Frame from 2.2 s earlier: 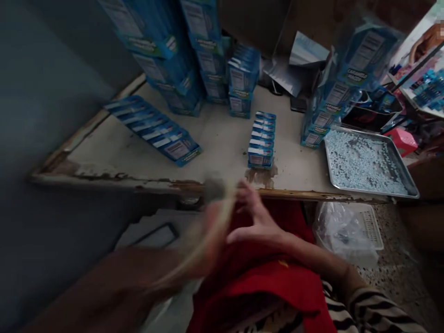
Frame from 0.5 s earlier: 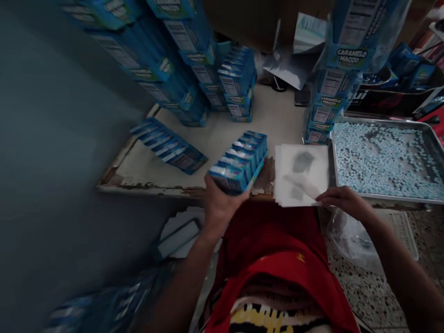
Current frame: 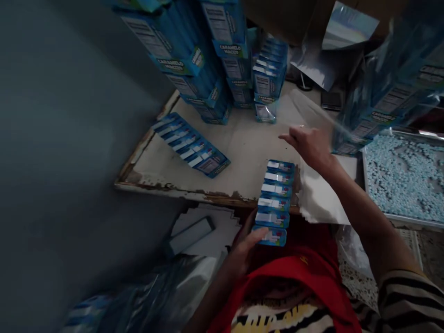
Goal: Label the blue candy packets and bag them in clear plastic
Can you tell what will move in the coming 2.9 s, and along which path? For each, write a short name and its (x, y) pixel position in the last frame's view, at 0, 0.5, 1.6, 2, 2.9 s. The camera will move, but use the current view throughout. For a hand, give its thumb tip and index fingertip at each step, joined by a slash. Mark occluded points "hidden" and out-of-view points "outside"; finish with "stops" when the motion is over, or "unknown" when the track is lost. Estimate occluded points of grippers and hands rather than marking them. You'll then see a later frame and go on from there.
tray of blue candy packets: (275, 202) (274, 211) stops
clear plastic bag: (316, 118) (290, 150) (275, 155) (283, 158) (269, 143)
left hand: (262, 228)/(264, 211) (251, 206)/(249, 201) (265, 174)/(265, 177) (262, 171)/(261, 176) unknown
right hand: (283, 137)/(295, 141) (278, 170)/(275, 171) (293, 177)/(294, 182) (294, 177)/(297, 185) (297, 191)/(293, 193)

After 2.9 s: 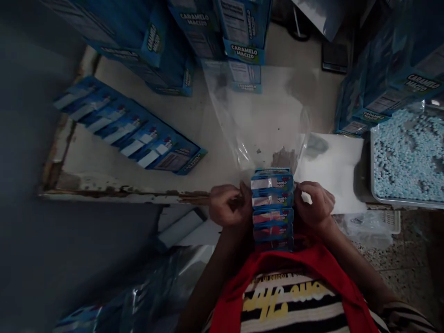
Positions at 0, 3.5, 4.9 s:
tray of blue candy packets: (273, 209) (337, 98) (336, 94)
tray of blue candy packets: (132, 128) (132, 128) (267, 197)
clear plastic bag: (260, 125) (332, 94) (336, 89)
right hand: (300, 187)/(295, 190) (336, 214)/(322, 208) (345, 206)/(341, 208)

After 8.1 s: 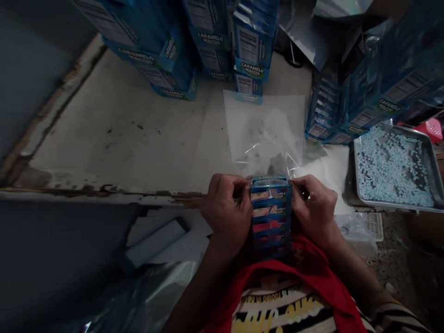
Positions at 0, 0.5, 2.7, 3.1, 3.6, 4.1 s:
tray of blue candy packets: (271, 217) (273, 217) (265, 214) (262, 214) (267, 219) (272, 210)
clear plastic bag: (265, 137) (269, 133) (247, 138) (256, 151) (269, 201) (276, 201)
left hand: (245, 178)/(245, 185) (246, 182)/(252, 189) (251, 199)/(244, 196) (252, 209)/(245, 206) (258, 253)/(257, 257) unknown
right hand: (295, 181)/(290, 185) (299, 187)/(294, 190) (293, 188)/(293, 188) (293, 208)/(286, 211) (305, 250)/(300, 251) (290, 252)/(292, 222)

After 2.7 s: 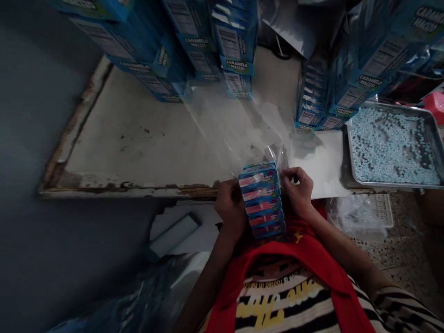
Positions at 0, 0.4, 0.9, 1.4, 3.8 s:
tray of blue candy packets: (262, 201) (261, 201) (267, 209) (270, 200) (261, 166)
clear plastic bag: (236, 130) (246, 142) (264, 189) (269, 187) (262, 169)
left hand: (247, 187)/(240, 185) (248, 197)/(243, 195) (258, 236)/(258, 240) unknown
right hand: (285, 174)/(285, 174) (286, 193)/(280, 196) (301, 231)/(298, 233) (288, 234)/(287, 206) (271, 111)/(274, 127)

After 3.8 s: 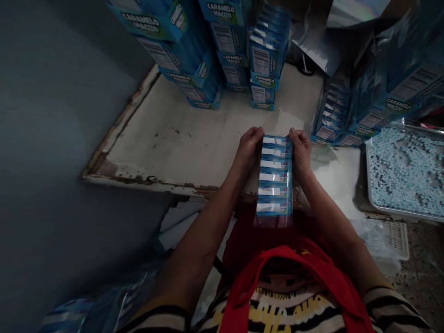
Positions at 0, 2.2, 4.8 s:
tray of blue candy packets: (275, 178) (346, 96) (349, 88)
tray of blue candy packets: (268, 48) (268, 48) (264, 196)
clear plastic bag: (275, 180) (345, 92) (349, 86)
left hand: (265, 126)/(260, 137) (332, 77)/(326, 85) (246, 226)/(249, 197)
right hand: (292, 125)/(292, 140) (352, 199)/(352, 192) (272, 130)/(275, 126)

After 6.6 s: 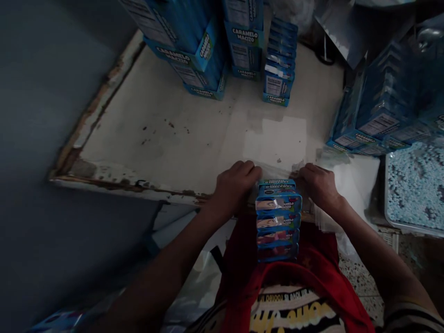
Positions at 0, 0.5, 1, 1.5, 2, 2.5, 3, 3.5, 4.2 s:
tray of blue candy packets: (278, 221) (278, 221) (280, 228) (280, 222) (276, 226) (280, 222) (284, 202) (285, 192) (281, 181)
clear plastic bag: (271, 143) (274, 147) (274, 135) (271, 134) (263, 156) (282, 219) (285, 208) (285, 199) (284, 190)
left hand: (251, 179)/(256, 175) (250, 191)/(254, 191) (252, 197)/(256, 207) (251, 196)/(243, 203) (256, 215)/(260, 217) unknown
right hand: (300, 176)/(300, 181) (302, 184)/(300, 191) (307, 202)/(302, 201) (305, 206)/(301, 209) (302, 222)/(295, 221) (318, 278)/(313, 275) (300, 254)/(308, 226) (297, 239)/(298, 220) (300, 228)/(296, 221)

